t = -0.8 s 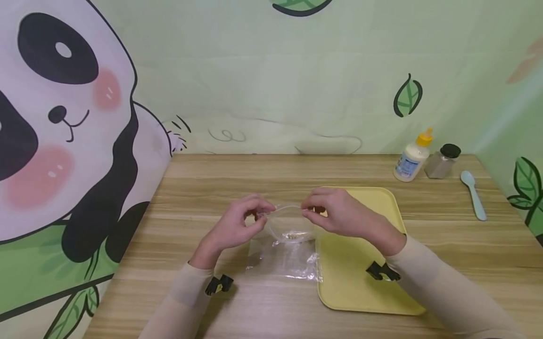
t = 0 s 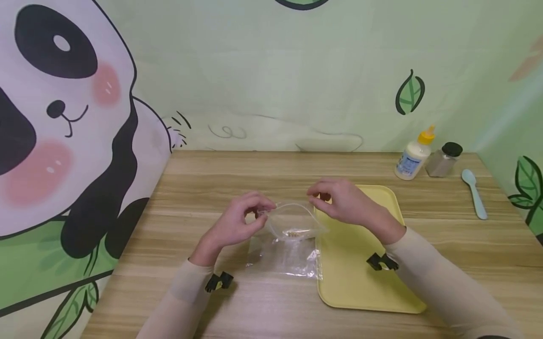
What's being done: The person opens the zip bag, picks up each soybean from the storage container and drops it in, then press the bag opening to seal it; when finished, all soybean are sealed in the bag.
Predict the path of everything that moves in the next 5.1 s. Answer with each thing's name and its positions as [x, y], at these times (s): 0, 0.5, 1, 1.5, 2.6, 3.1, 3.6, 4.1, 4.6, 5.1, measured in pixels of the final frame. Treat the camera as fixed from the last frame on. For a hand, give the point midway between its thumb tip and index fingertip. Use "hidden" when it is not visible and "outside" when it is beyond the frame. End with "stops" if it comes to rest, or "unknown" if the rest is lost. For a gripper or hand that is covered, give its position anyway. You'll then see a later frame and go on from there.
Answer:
small yellow soybean: hidden [321, 195] [321, 195] [320, 196] [318, 197] [321, 197] [319, 192] [314, 195] [306, 208] hidden
right hand: [303, 197] [307, 192] [309, 192] [310, 195] [313, 198] [315, 195] [313, 192] [309, 196] [302, 209] [306, 207]

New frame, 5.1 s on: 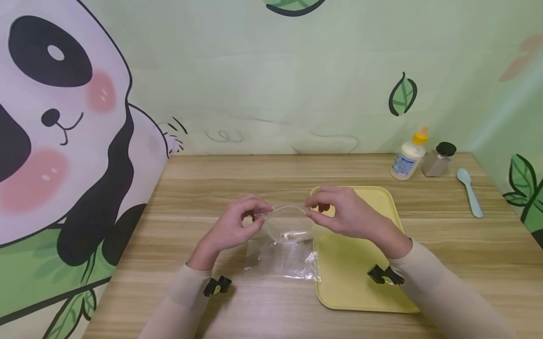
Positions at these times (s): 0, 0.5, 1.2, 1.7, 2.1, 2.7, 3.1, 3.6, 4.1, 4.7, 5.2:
clear plastic zip bag: [283, 245] [283, 245] [282, 244] [284, 244] [286, 246] [294, 240] [299, 234] [302, 216] stops
left hand: [265, 213] [263, 212] [261, 211] [262, 210] [261, 209] [263, 201] [264, 195] [265, 182] [270, 178] [290, 166] [324, 175]
right hand: [302, 209] [307, 209] [308, 226] [312, 223] [314, 220] [322, 204] [327, 197] [334, 185] [341, 181] [338, 178] [335, 179]

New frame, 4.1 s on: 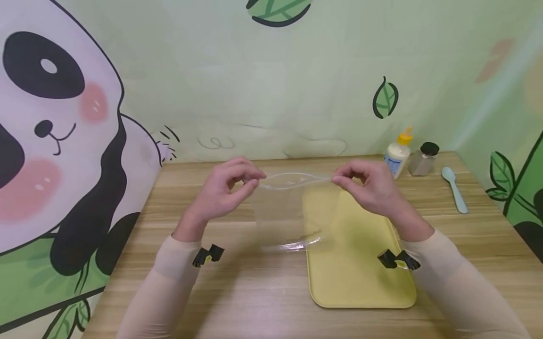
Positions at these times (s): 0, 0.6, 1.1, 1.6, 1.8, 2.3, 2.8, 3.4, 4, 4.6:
clear plastic zip bag: [295, 214] [294, 214] [294, 216] [296, 216] [295, 217] [294, 216] [299, 215] [289, 219] [263, 253] [256, 279]
left hand: [259, 180] [278, 168] [311, 176] [309, 177] [308, 176] [292, 178] [260, 186] [237, 191] [205, 226] [197, 241]
right hand: [327, 181] [325, 178] [322, 179] [323, 180] [324, 179] [323, 178] [329, 182] [328, 185] [310, 220] [302, 235]

